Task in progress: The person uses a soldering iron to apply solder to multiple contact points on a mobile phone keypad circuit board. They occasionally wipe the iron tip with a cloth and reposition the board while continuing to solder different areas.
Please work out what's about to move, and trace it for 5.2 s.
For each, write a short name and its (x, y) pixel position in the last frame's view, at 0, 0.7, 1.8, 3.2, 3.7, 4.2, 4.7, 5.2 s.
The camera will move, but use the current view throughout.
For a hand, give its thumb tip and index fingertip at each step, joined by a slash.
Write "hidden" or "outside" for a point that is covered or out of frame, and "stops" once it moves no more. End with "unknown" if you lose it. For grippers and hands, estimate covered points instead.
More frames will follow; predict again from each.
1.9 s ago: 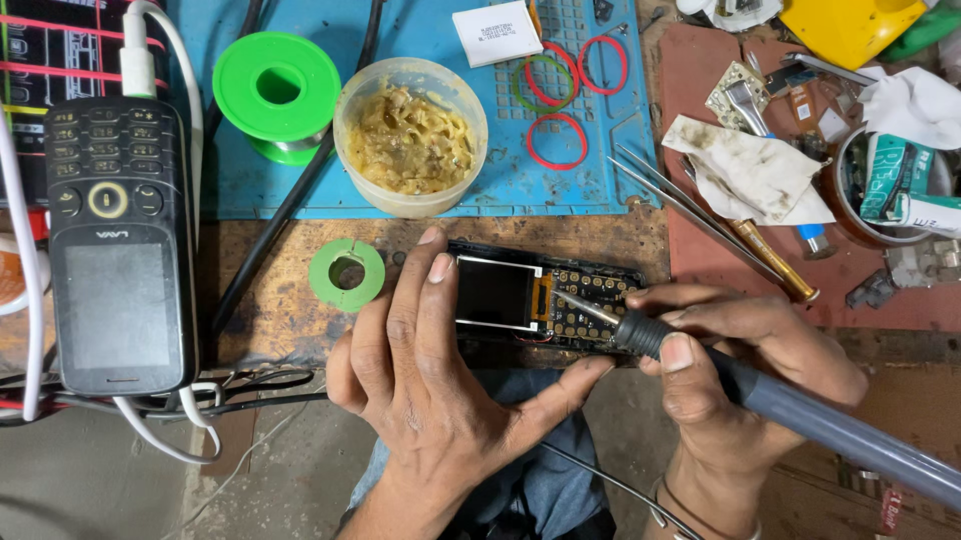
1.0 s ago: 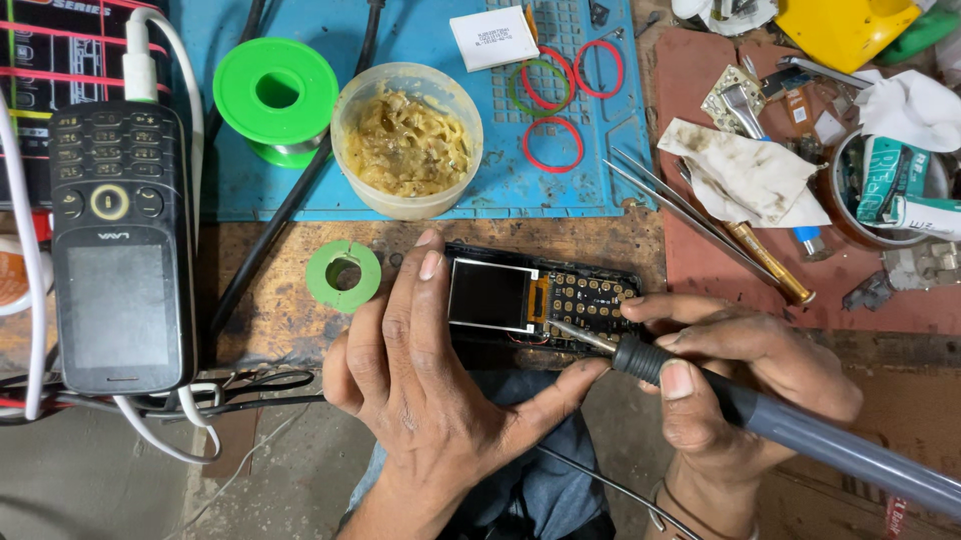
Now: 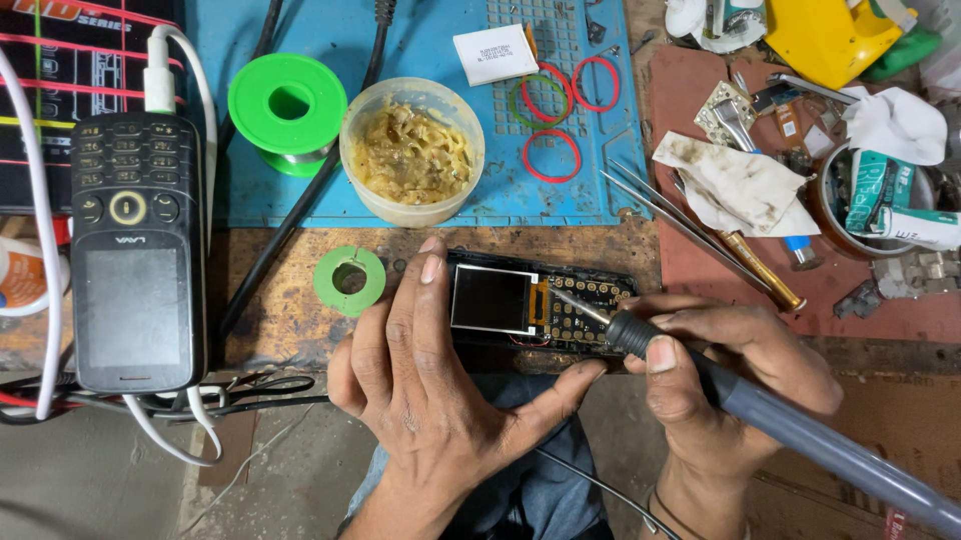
right hand: (663, 332)/(673, 326) (672, 358)/(672, 340) (666, 333)/(674, 321) (689, 357)/(682, 345) (676, 361)/(676, 341) (673, 361)/(674, 340) (673, 355)/(678, 333) (669, 345)/(675, 326)

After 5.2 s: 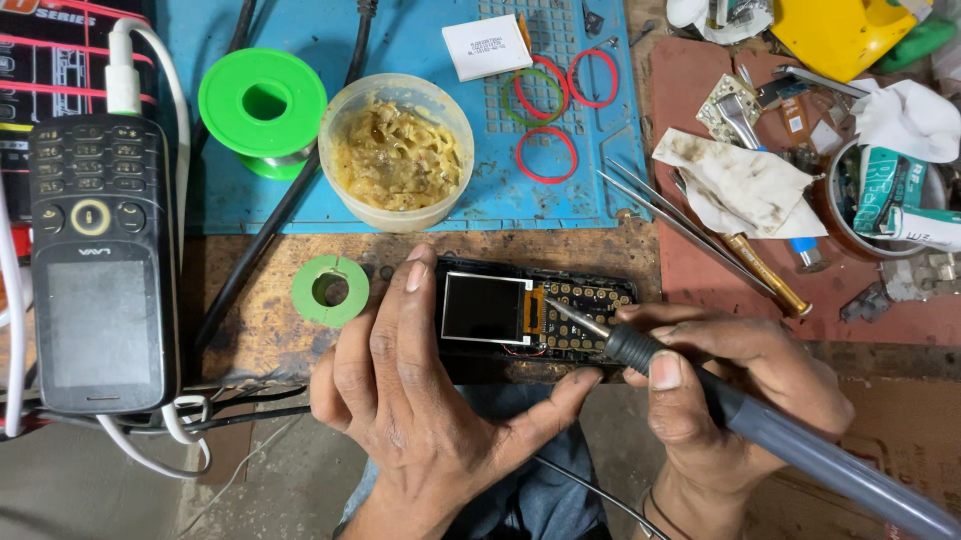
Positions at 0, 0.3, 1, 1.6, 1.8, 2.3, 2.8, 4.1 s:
right hand: (669, 360)/(675, 335) (666, 343)/(681, 328) (668, 351)/(674, 334) (677, 369)/(677, 344) (679, 374)/(682, 352) (677, 374)/(680, 352) (680, 380)/(685, 358) (637, 410)/(662, 345)

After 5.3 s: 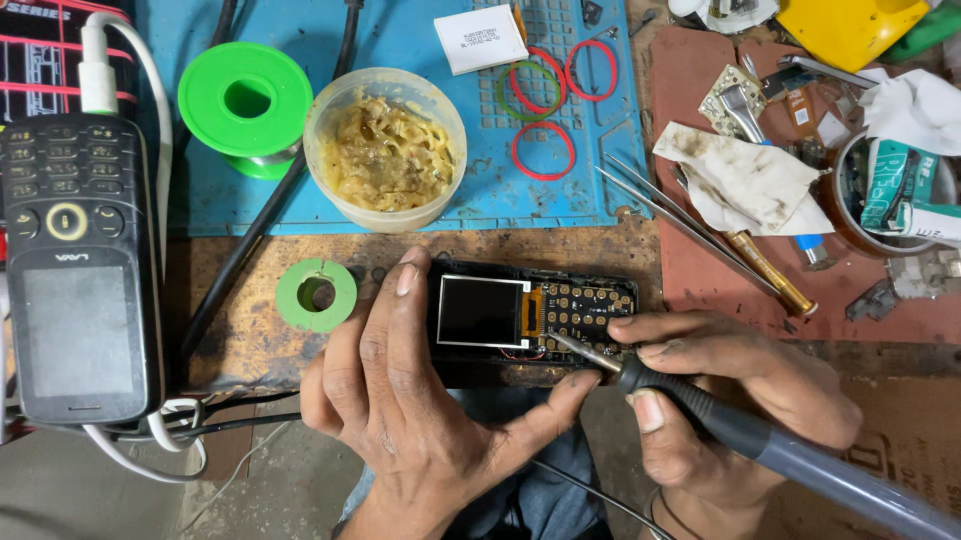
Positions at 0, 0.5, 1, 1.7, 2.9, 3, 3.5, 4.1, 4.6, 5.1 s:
grey soldering iron: (763, 441) (757, 438) (752, 433) (749, 428) (739, 414) (739, 414) (739, 412) (740, 417) (744, 423) (750, 428)
right hand: (640, 391)/(662, 342) (642, 386)/(666, 349) (637, 380)/(665, 341) (634, 372)/(661, 331) (631, 358)/(660, 317) (630, 356)/(660, 321) (629, 349)/(661, 321) (635, 361)/(660, 318) (630, 365)/(660, 336) (640, 377)/(660, 345)

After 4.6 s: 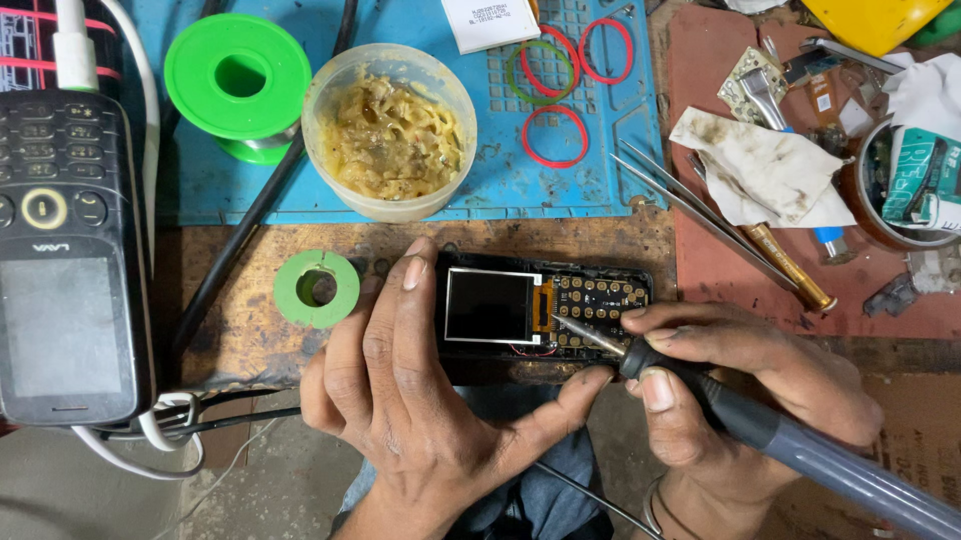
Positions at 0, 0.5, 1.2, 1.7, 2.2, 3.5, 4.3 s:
right hand: (648, 367)/(677, 335) (659, 381)/(677, 345) (659, 383)/(677, 353) (662, 382)/(679, 353) (662, 384)/(680, 345) (649, 356)/(677, 315) (652, 343)/(680, 306)

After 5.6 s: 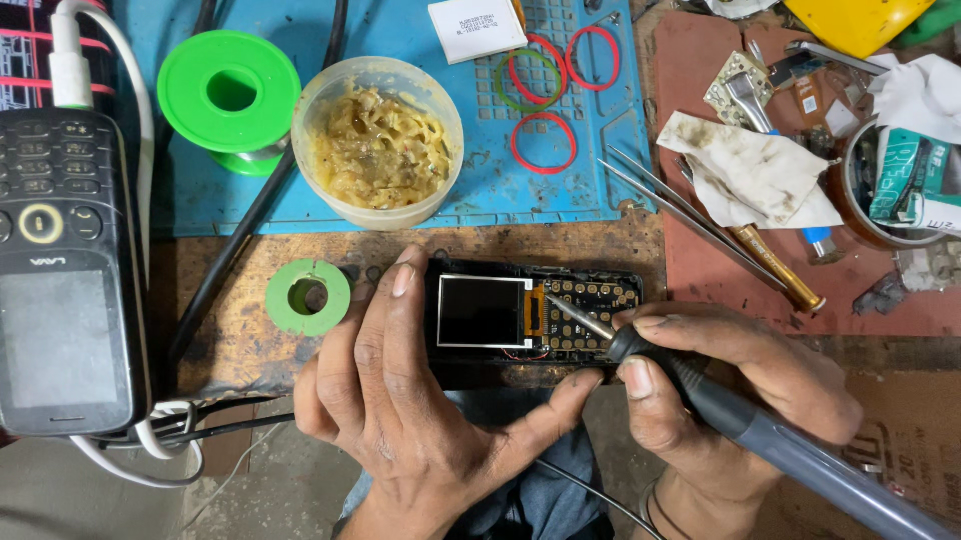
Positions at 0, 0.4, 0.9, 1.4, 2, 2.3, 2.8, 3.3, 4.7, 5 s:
grey soldering iron: (745, 426) (743, 426) (753, 428) (742, 425) (746, 428) (749, 430) (756, 435) (760, 443) (751, 420) (746, 419)
right hand: (638, 362)/(669, 320) (634, 364)/(668, 317) (644, 358)/(674, 316) (630, 374)/(666, 319) (633, 359)/(665, 318) (636, 367)/(665, 325) (639, 375)/(663, 349) (648, 390)/(667, 354) (637, 369)/(668, 328) (631, 383)/(667, 327)

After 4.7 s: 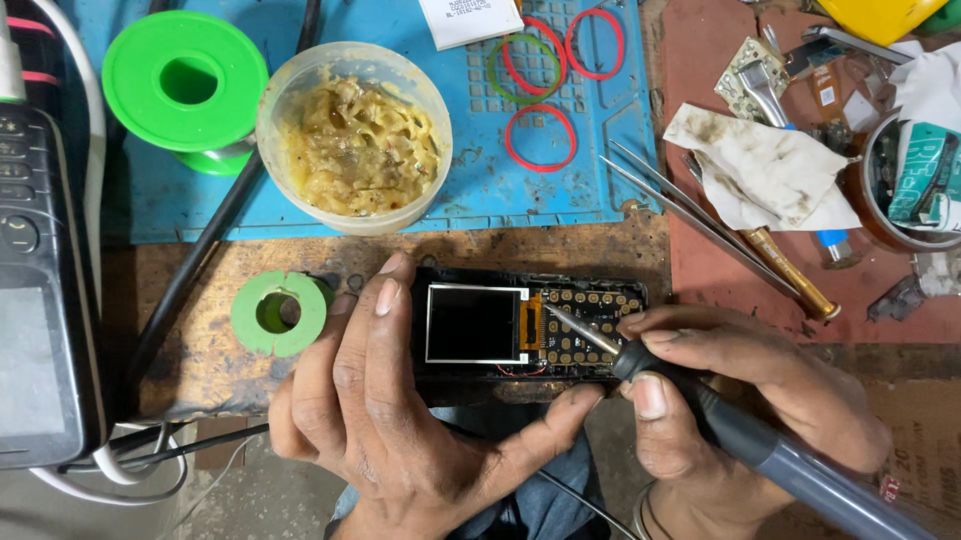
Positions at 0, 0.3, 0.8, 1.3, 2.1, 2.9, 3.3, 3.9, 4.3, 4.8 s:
right hand: (642, 389)/(674, 339) (636, 407)/(673, 338) (648, 397)/(678, 338) (643, 393)/(676, 338) (635, 392)/(673, 339) (646, 400)/(678, 338) (636, 385)/(673, 330) (639, 409)/(673, 345) (650, 383)/(671, 355) (653, 395)/(669, 356)

